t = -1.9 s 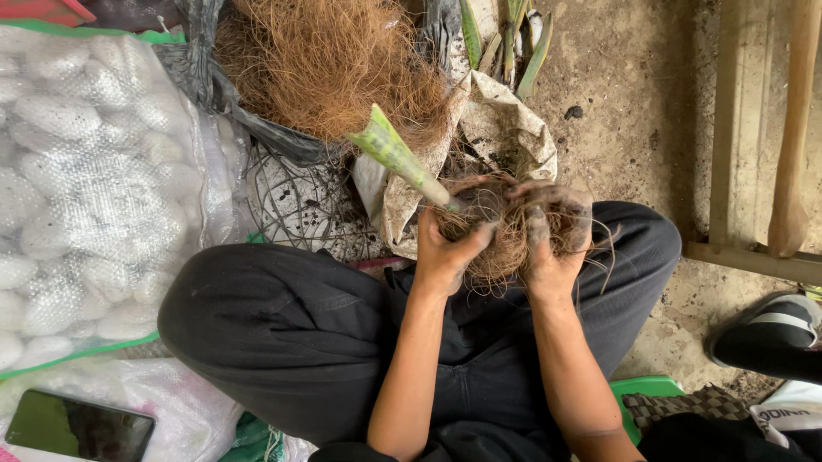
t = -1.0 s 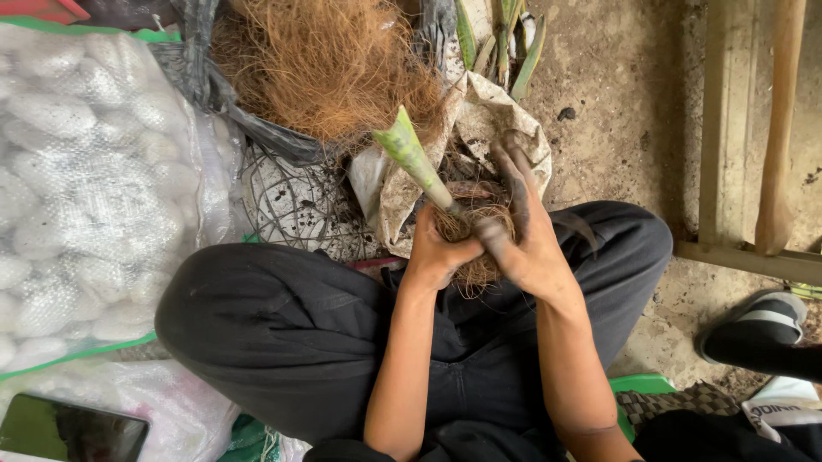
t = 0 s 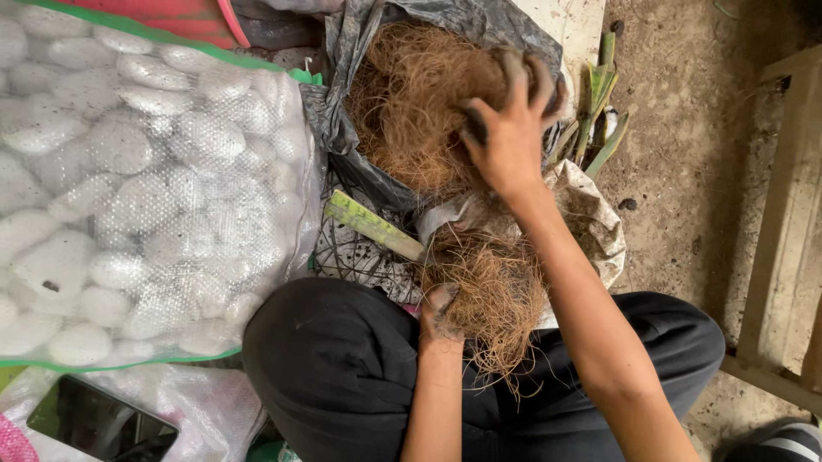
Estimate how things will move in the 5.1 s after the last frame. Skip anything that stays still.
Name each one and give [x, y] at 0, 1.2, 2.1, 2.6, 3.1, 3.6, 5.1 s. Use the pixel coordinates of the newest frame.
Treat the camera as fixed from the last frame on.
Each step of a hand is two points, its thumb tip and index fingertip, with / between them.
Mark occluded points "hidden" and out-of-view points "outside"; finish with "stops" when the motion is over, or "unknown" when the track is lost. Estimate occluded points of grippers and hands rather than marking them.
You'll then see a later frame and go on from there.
snake plant cutting with fibre-wrapped root ball: [478, 285] [461, 198] [475, 204] [508, 264] [511, 306] [516, 306] [538, 288]
clump of brown coconut fibre: [469, 103] [745, 140] [774, 249] [569, 305] [534, 335] [518, 323] hidden
left hand: [454, 292]/[470, 266] [431, 169]/[457, 154] [451, 176]/[469, 168] [527, 278]/[521, 224] [506, 290]/[501, 233] [511, 288]/[501, 224] [526, 311]/[488, 241]
right hand: [458, 120]/[465, 106] [792, 158]/[820, 147] outside [607, 383]/[621, 361] [528, 378]/[545, 320] [505, 363]/[546, 275] [589, 339]/[593, 282]

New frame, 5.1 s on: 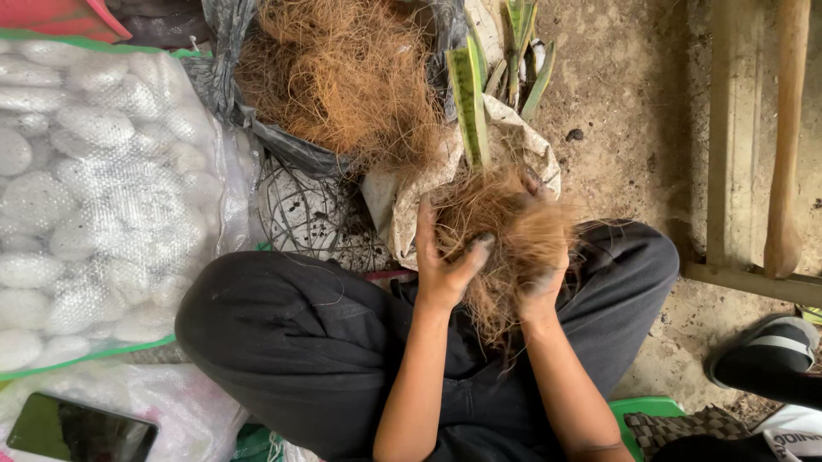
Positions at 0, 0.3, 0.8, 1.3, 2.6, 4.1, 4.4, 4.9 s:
snake plant cutting with fibre-wrapped root ball: [491, 228] [502, 235] [503, 226] [542, 214] [470, 221] [507, 240] [542, 240] [470, 248]
left hand: [479, 252]/[434, 193] [502, 254]/[477, 204] [501, 256]/[472, 174] [470, 312]/[415, 189] [453, 264]/[445, 178] [471, 361]/[443, 205] [430, 236]/[448, 180] [441, 237]/[453, 177]
right hand: [547, 267]/[547, 213] [541, 260]/[571, 213] [507, 250]/[516, 192] [598, 209]/[549, 169] [677, 283]/[624, 154] [519, 259]/[528, 198] [570, 262]/[567, 208] [505, 327]/[497, 220]

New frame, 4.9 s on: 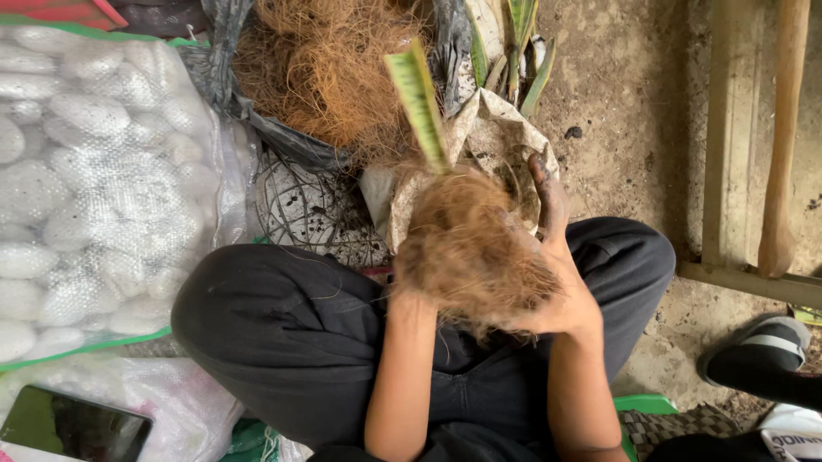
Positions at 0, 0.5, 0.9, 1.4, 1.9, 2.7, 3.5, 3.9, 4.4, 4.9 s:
snake plant cutting with fibre-wrapped root ball: [467, 244] [359, 248] [363, 261] [367, 311] [377, 252] [440, 223] [439, 210] [454, 214] [452, 219] [445, 226]
clump of orange-brown coconut fibre: hidden [369, 89] [369, 89] [436, 71] [468, 84] [556, 144] [483, 265] [497, 231] [463, 242] [453, 248]
left hand: [439, 233]/[451, 173] [368, 231]/[374, 183] [384, 240]/[391, 196] [366, 264]/[373, 223] [375, 200]/[386, 162] [404, 222]/[421, 190] [407, 212]/[426, 185] [414, 217]/[435, 190] [409, 207]/[436, 176] [394, 227]/[420, 188]
right hand: [501, 324]/[495, 216] [465, 191]/[445, 155] [431, 135]/[485, 105] [492, 102]/[500, 84] [524, 118]/[565, 101] [554, 152]/[567, 143] [574, 349]/[546, 253] [536, 236]/[544, 213] [450, 264]/[486, 232] [424, 282]/[474, 192]

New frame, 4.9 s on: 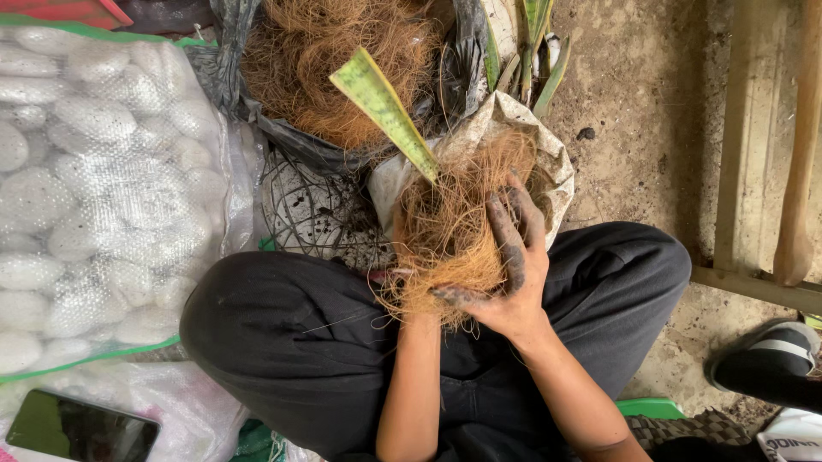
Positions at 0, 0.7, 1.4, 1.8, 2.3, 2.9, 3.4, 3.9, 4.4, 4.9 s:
snake plant cutting with fibre-wrapped root ball: [456, 231] [497, 208] [492, 206] [487, 224] [469, 228] [478, 236] [493, 226] [503, 244] [488, 249] [492, 247]
left hand: [403, 231]/[430, 190] [453, 237]/[412, 167] [500, 242]/[447, 149] [473, 267]/[458, 174] [412, 219]/[435, 173] [417, 203]/[446, 187] [469, 231]/[424, 205] [477, 261]/[453, 200] [446, 228]/[445, 200] [449, 220]/[462, 188]
right hand: [435, 289]/[488, 199] [492, 255]/[533, 169] [473, 260]/[545, 166] [494, 281]/[541, 163] [593, 214]/[537, 175] [536, 249]/[569, 183] [503, 285]/[522, 234] [594, 252]/[560, 213] [551, 223]/[541, 163] [524, 275]/[526, 226]

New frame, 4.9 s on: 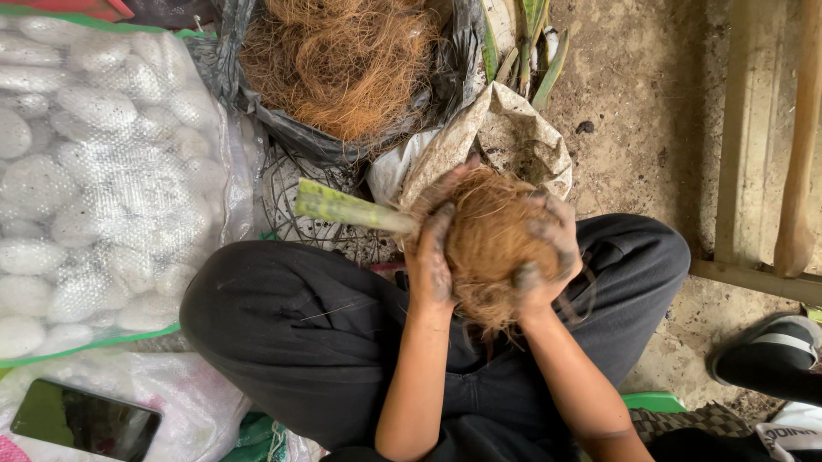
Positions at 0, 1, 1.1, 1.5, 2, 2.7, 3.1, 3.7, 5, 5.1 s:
snake plant cutting with fibre-wrapped root ball: [491, 236] [509, 229] [503, 230] [485, 231] [485, 242] [488, 248] [493, 245] [497, 231] [484, 227] [483, 229]
left hand: [448, 209]/[461, 178] [505, 257]/[460, 199] [492, 240]/[468, 195] [462, 225]/[454, 172] [443, 229]/[449, 206] [441, 219]/[457, 197] [463, 233]/[476, 227] [470, 213]/[486, 183] [449, 215]/[457, 195] [452, 213]/[459, 196]
right hand: [522, 263]/[525, 215] [568, 221]/[569, 192] [562, 220]/[560, 182] [518, 263]/[509, 220] [538, 243]/[521, 198] [542, 238]/[523, 179] [554, 224]/[526, 190] [542, 211]/[523, 179] [510, 238]/[516, 210] [523, 229]/[517, 202]

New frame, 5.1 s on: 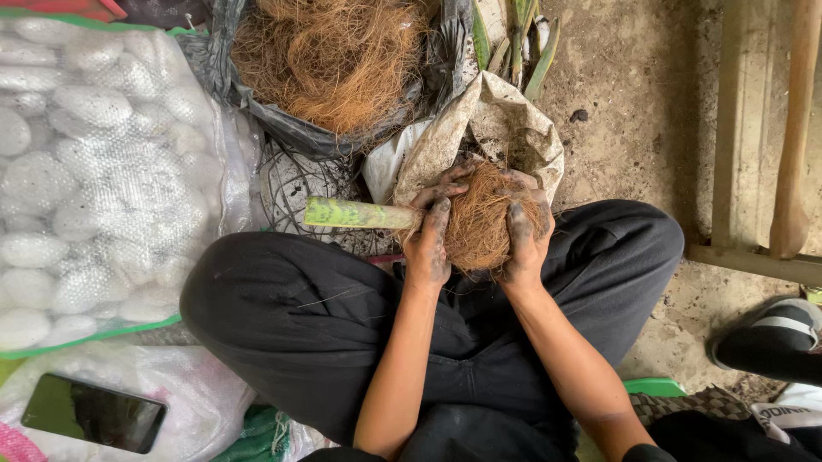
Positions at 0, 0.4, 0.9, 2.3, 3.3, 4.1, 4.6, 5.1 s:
snake plant cutting with fibre-wrapped root ball: [478, 218] [482, 210] [481, 217] [482, 224] [474, 229] [471, 228] [482, 230] [489, 242]
left hand: [447, 204]/[453, 187] [454, 200]/[445, 179] [467, 221]/[450, 176] [450, 208]/[453, 184] [418, 200]/[437, 198] [407, 200]/[433, 192] [437, 203]/[460, 206] [454, 213]/[479, 207]
right hand: [517, 217]/[511, 191] [530, 210]/[558, 153] [499, 230]/[506, 187] [496, 247]/[500, 199] [510, 241]/[521, 166] [513, 285]/[517, 197] [544, 216]/[525, 165] [526, 214]/[503, 183]

